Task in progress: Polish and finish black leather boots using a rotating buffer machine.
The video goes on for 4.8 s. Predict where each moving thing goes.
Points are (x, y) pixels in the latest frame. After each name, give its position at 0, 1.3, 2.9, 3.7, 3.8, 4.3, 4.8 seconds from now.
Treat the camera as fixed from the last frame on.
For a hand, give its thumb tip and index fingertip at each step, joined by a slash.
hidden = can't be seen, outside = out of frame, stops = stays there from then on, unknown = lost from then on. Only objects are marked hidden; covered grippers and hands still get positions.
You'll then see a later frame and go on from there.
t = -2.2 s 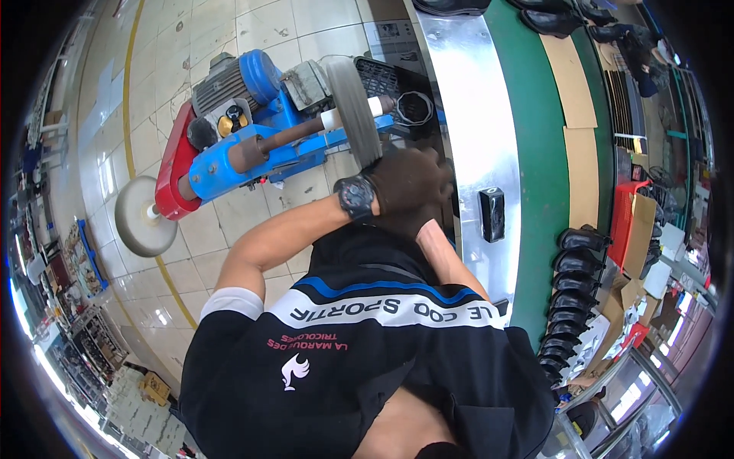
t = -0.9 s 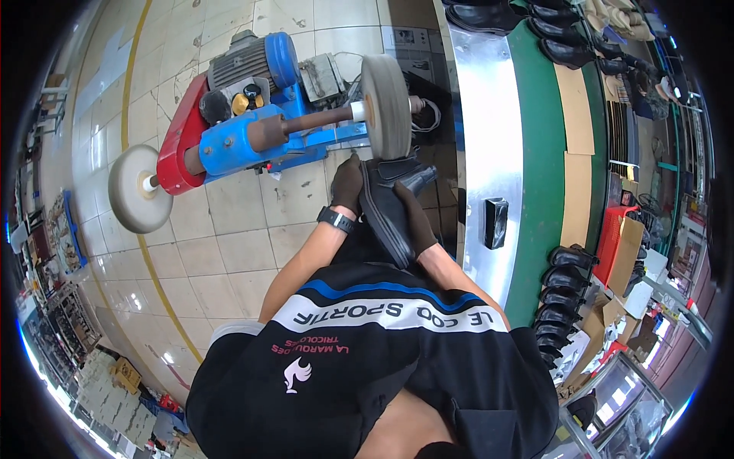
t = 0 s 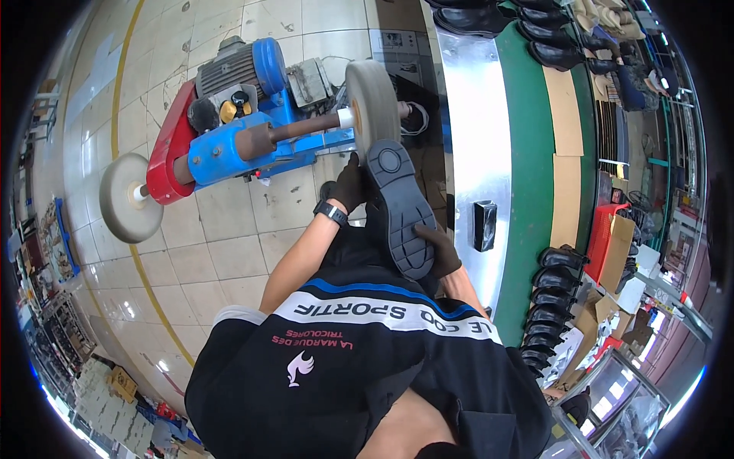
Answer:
black leather ankle boot: (399, 209) (399, 204) (544, 217) (565, 252) stops
black polishing wax block: (484, 226) (484, 226) (484, 226) (484, 226) (484, 223) (451, 192) (381, 187)
left hand: (377, 173)/(375, 162) (361, 162)/(385, 165) (450, 131)/(470, 168) (431, 152)/(427, 171) (424, 154)/(422, 171) (368, 204)/(376, 197) (372, 214)/(376, 195)
right hand: (418, 230)/(407, 217) (433, 196)/(419, 185) (538, 254)/(538, 249) (487, 218)/(493, 219) (459, 216)/(475, 212) (426, 196)/(454, 169) (365, 182)/(395, 142)

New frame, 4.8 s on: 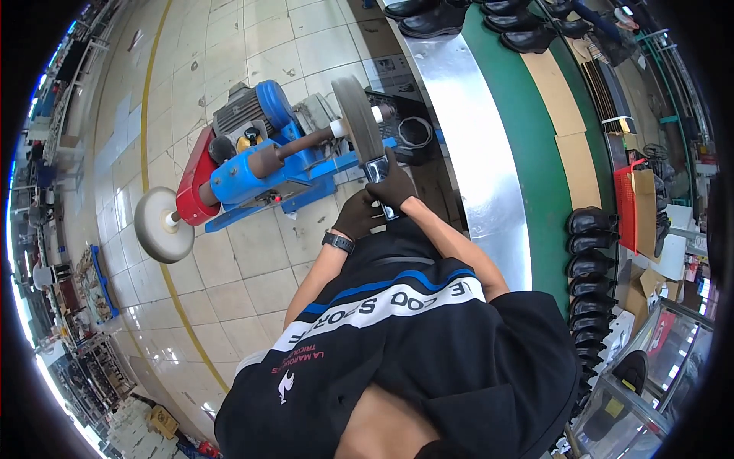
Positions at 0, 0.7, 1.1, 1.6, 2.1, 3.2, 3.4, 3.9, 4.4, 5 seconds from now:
black polishing wax block: (381, 184) (379, 183) (404, 162) (475, 201) hidden hidden hidden (496, 209) stops
black leather ankle boot: (528, 40) (528, 40) (528, 40) (528, 40) (523, 50) (476, 166) (445, 210) (407, 194) (411, 196) (370, 195)
left hand: (383, 215)/(383, 198) (381, 221)/(383, 199) (350, 198)/(356, 194) (308, 238)/(313, 241) (277, 248)/(276, 249) (392, 129)/(415, 125) (377, 167)/(408, 166) (353, 159)/(377, 158) (368, 162)/(382, 151) (353, 169)/(385, 166)
right hand: (371, 187)/(392, 147) (368, 189)/(389, 151) (395, 185)/(413, 149) (465, 210)/(475, 193) (527, 43)/(536, 40) (527, 190)/(547, 166) (474, 229)/(466, 216) (409, 206)/(400, 205) (410, 237)/(409, 218) (386, 224)/(377, 181)

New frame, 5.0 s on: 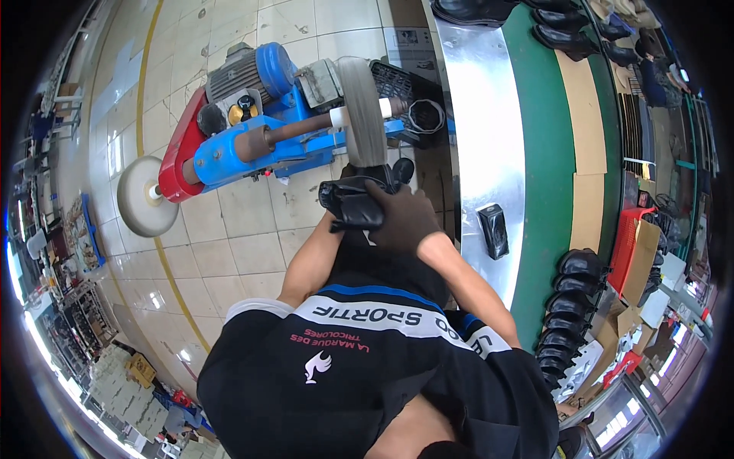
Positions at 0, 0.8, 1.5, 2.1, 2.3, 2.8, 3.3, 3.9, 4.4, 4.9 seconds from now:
black leather ankle boot: (361, 197) (397, 185) (396, 175) (401, 211) (390, 200) (375, 205) (383, 219) (395, 204) (377, 206) (359, 179)
left hand: (349, 159)/(384, 161) (362, 164)/(363, 160) (406, 118)/(396, 123) (360, 182)/(354, 172) (371, 159)/(379, 156) (333, 174)/(353, 174) (346, 168)/(360, 165) (379, 164)/(395, 157) (345, 166)/(373, 167) (343, 151)/(352, 162)
right hand: (374, 231)/(372, 181) (410, 191)/(398, 190) (378, 224)/(377, 198) (403, 207)/(389, 205) (393, 184)/(379, 182) (377, 199)/(369, 200) (395, 242)/(409, 195) (438, 206)/(409, 202) (422, 212)/(426, 193) (406, 157)/(380, 159)

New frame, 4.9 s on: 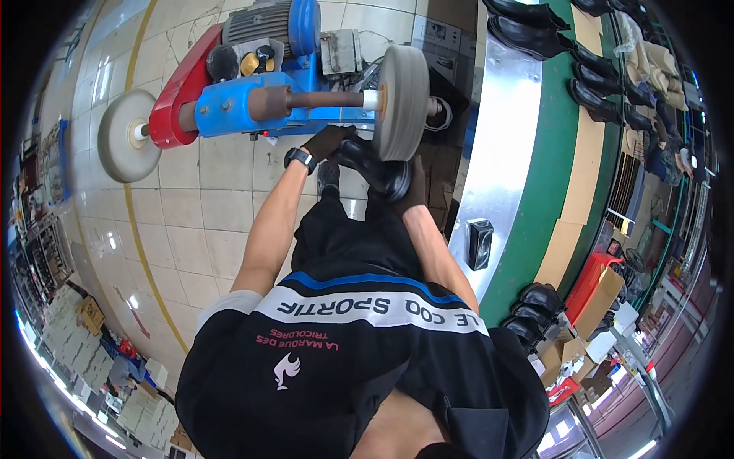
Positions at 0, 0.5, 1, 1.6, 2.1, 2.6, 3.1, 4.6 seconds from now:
black leather ankle boot: (374, 168) (357, 162) (498, 220) (557, 285) (548, 284) stops
black leather ankle boot: (595, 102) (595, 102) (595, 102) (595, 102) (595, 102) (590, 109) (583, 168) (393, 188)
left hand: (354, 130)/(358, 142) (319, 160)/(325, 154) (407, 193)/(413, 200) (472, 122)/(466, 127) (453, 142)/(440, 141) (430, 144)/(417, 141) (532, 98)/(529, 78) (365, 135)/(374, 129)
right hand: (417, 155)/(389, 148) (399, 141)/(382, 151) (483, 227)/(480, 222) (532, 278)/(531, 271) (547, 196)/(544, 201) (585, 105)/(587, 108) (587, 176)/(587, 174) (386, 205)/(382, 196)

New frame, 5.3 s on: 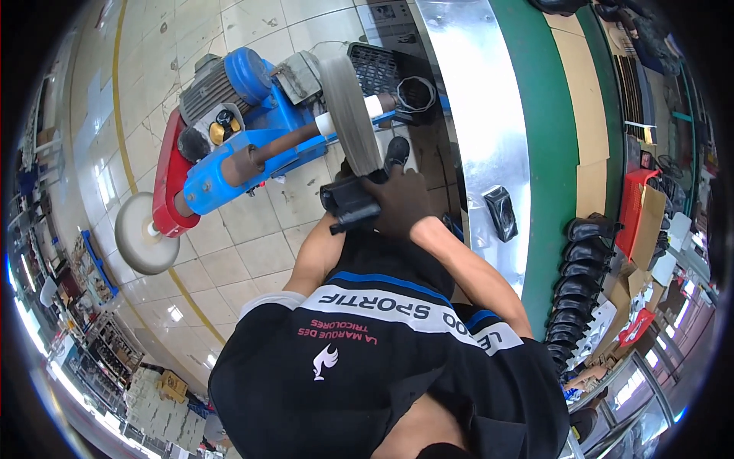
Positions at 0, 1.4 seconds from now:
black leather ankle boot: (356, 197) (377, 183)
left hand: (354, 158)/(376, 160) (410, 130)/(401, 130)
right hand: (375, 219)/(370, 182) (387, 187)/(366, 189)

